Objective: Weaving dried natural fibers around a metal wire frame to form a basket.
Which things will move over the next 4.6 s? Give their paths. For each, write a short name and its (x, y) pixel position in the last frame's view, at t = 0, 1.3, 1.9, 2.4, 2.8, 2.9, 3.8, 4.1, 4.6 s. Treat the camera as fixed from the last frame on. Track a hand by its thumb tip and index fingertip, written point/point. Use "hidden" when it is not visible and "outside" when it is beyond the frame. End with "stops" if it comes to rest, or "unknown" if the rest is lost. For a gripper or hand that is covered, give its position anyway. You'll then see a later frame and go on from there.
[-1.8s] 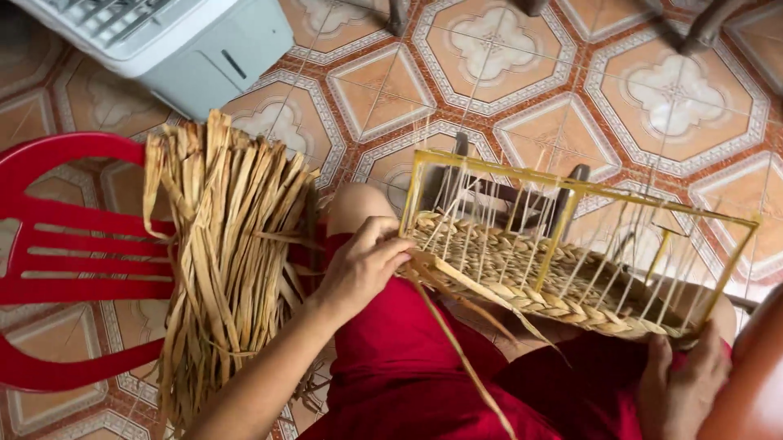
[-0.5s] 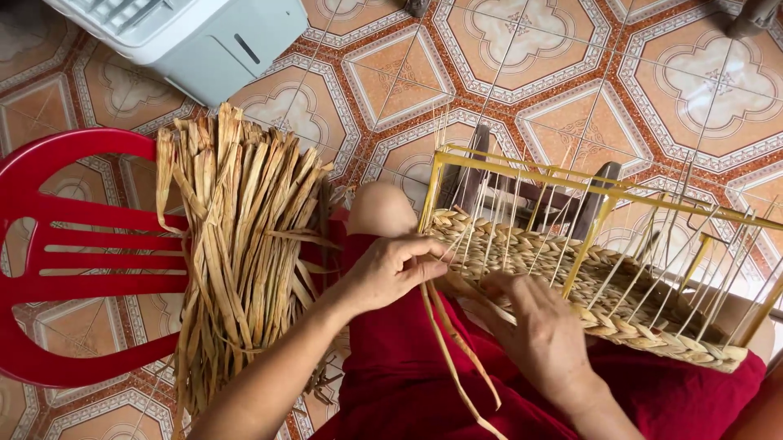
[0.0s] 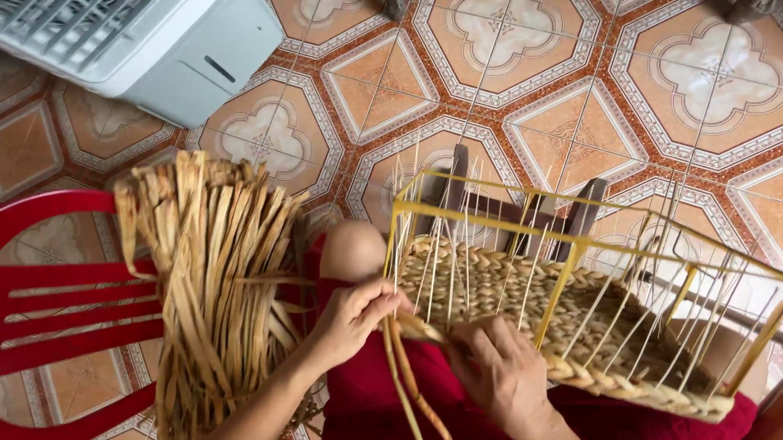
yellow wire basket frame with woven base: (573, 293) (495, 249) (542, 247) (558, 246) (522, 277) (522, 277) (522, 277) (559, 291) (541, 291)
long dried fiber strand: hidden hidden hidden hidden (208, 282) (204, 289) (415, 296) (501, 299) (546, 379)
left hand: (395, 296)/(402, 306) (371, 246)/(379, 244) (278, 226)/(272, 214) (218, 253)/(215, 253) (189, 247)/(192, 240) (184, 239)/(188, 228) (347, 240)/(351, 229) (424, 252)/(422, 243) (404, 275)/(396, 267)
right hand: (451, 343)/(461, 327) (487, 298)/(488, 281) (561, 327)/(592, 286) (592, 332)/(605, 294) (519, 302)/(521, 273) (428, 294)/(420, 262) (743, 367)/(727, 351) (505, 311)/(508, 294) (423, 265)/(436, 251)

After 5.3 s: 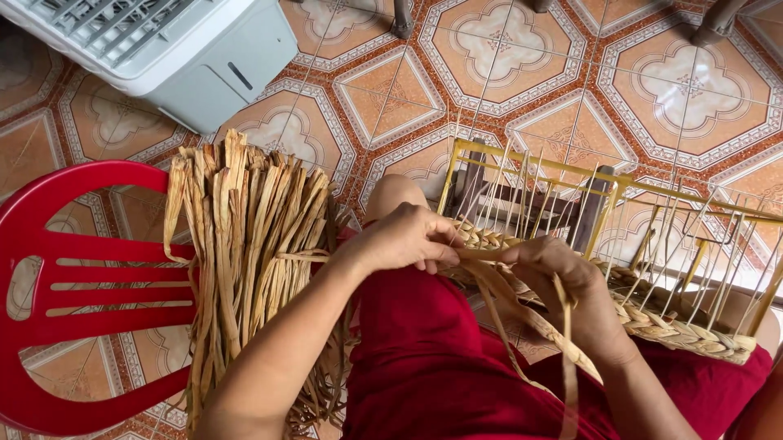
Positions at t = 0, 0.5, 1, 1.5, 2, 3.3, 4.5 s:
long dried fiber strand: (563, 346) (524, 348) (508, 335) (608, 407) hidden (612, 274) (610, 326)
left hand: (456, 257)/(461, 247) (449, 245)/(457, 236) (450, 244)/(459, 245) (461, 252)/(458, 252) (464, 253)/(467, 253) (457, 250)/(462, 242) (479, 235)/(476, 225)
right hand: (550, 253)/(514, 255) (487, 249)/(489, 227) (457, 255)/(458, 241) (476, 308)/(482, 267) (515, 279)/(515, 265) (539, 249)/(527, 253) (495, 295)/(504, 277)

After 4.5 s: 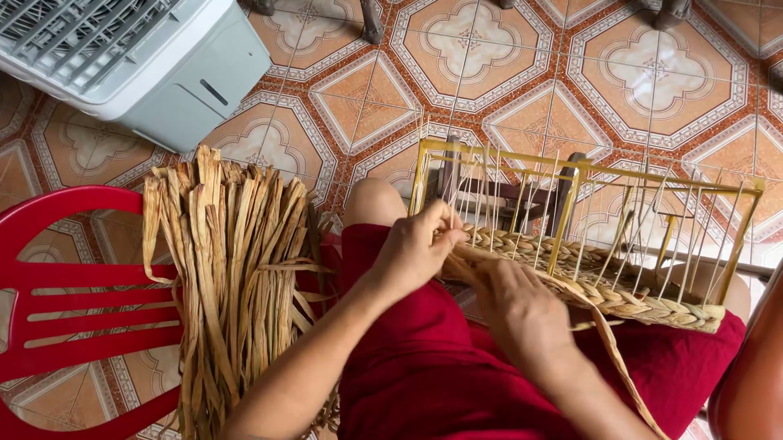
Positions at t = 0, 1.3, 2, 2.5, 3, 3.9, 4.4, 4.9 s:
long dried fiber strand: (593, 312) hidden (609, 389) (608, 277) (616, 283) (661, 344) (634, 343) (651, 341)
left hand: (459, 231)/(456, 221) (471, 260)/(475, 257) (471, 246)/(465, 235) (481, 272)/(475, 265) (481, 245)/(484, 245) (473, 250)/(487, 240) (497, 249)/(485, 226) (506, 267)/(490, 270)
right hand: (481, 289)/(488, 271) (490, 296)/(502, 261) (498, 327)/(495, 300) (509, 290)/(514, 282) (566, 272)/(547, 275) (548, 294)/(562, 284) (510, 300)/(514, 283) (534, 292)/(536, 271)

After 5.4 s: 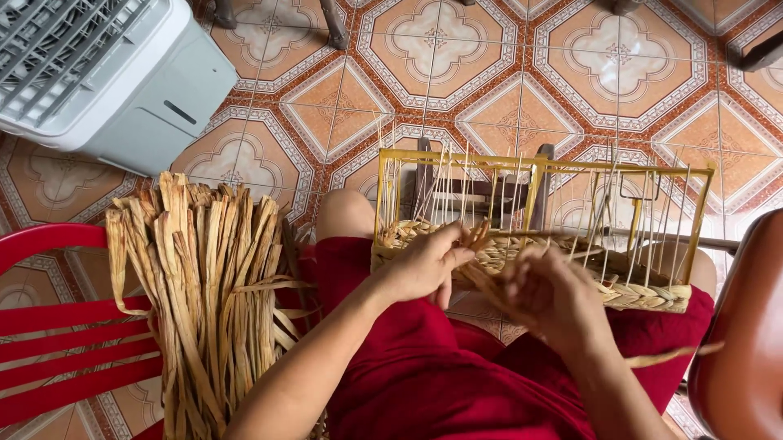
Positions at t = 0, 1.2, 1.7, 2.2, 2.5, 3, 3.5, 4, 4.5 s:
long dried fiber strand: (642, 361) (644, 340) (618, 198) (679, 284) (700, 311) (667, 314) (686, 318) (664, 326) (672, 354)
left hand: (471, 256)/(474, 256) (490, 253)/(486, 238) (493, 270)/(486, 265) (503, 265)/(504, 265) (506, 250)/(512, 250) (507, 269)/(512, 245) (513, 271)/(501, 272) (500, 260)/(494, 266) (497, 261)/(497, 265)
right hand: (519, 261)/(513, 259) (523, 312)/(516, 294) (519, 256)/(520, 248) (548, 283)/(545, 264) (550, 282)/(553, 271) (519, 286)/(527, 268) (528, 267)/(542, 256) (531, 264)/(524, 255) (527, 256)/(527, 247)

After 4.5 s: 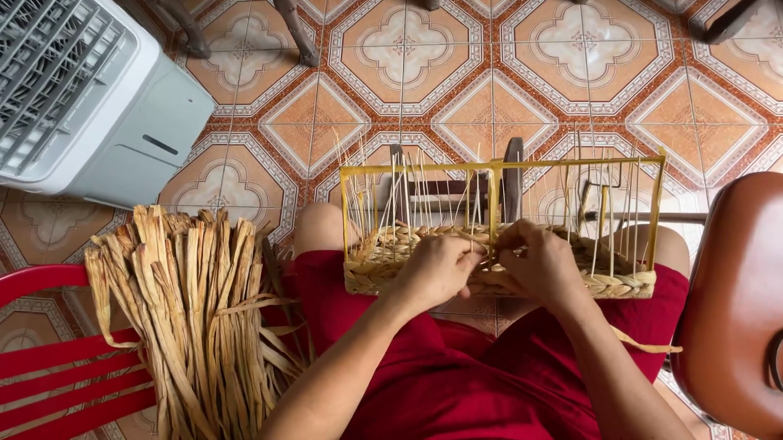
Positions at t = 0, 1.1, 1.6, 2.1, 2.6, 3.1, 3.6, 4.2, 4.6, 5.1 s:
long dried fiber strand: (624, 339) (522, 313) (542, 318) stops
thin dried fiber strand: hidden hidden hidden (203, 241) (404, 317) (408, 364) (418, 319) (442, 349) (454, 358) (596, 301)
long dried fiber strand: hidden hidden hidden hidden hidden (218, 230) (428, 276) (466, 337) (473, 327) (603, 295)
left hand: (474, 259)/(475, 263) (476, 300)/(473, 266) (250, 291)/(238, 295) (204, 261)/(214, 255) (312, 298)/(311, 288) (214, 276)/(227, 278) (402, 356)/(398, 357) (442, 259)/(457, 246) (465, 279)/(475, 270) (540, 347)/(549, 316)
right hand: (503, 252)/(503, 243) (606, 282)/(612, 282) unknown

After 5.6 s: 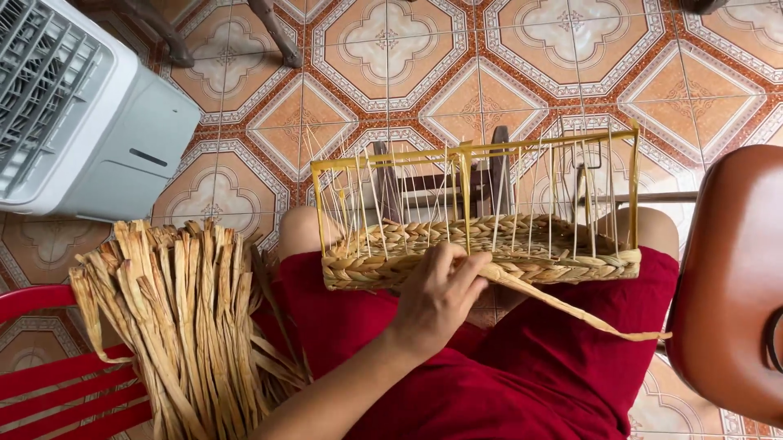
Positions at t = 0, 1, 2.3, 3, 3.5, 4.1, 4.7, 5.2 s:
thin dried fiber strand: (607, 290) (653, 283) (680, 266) (702, 277) (694, 268) (644, 247) (619, 214) (615, 233)
long dried fiber strand: (611, 306) (655, 340) (684, 348) (724, 357) (690, 364) (638, 263) (632, 224) (647, 257)
left hand: (486, 282)/(483, 260) (459, 249)/(462, 241) (477, 268)/(484, 249) (499, 266)/(505, 252) (483, 244)/(485, 242) (500, 259)/(493, 248) (493, 261)/(497, 260) (495, 262)/(497, 261)
right hand: (655, 288)/(648, 274) (482, 251)/(488, 245) (503, 270)/(506, 258) (546, 278)/(547, 237) (516, 313)/(531, 254) (532, 291)/(529, 273) (594, 241)/(593, 243) (605, 250)/(597, 252)

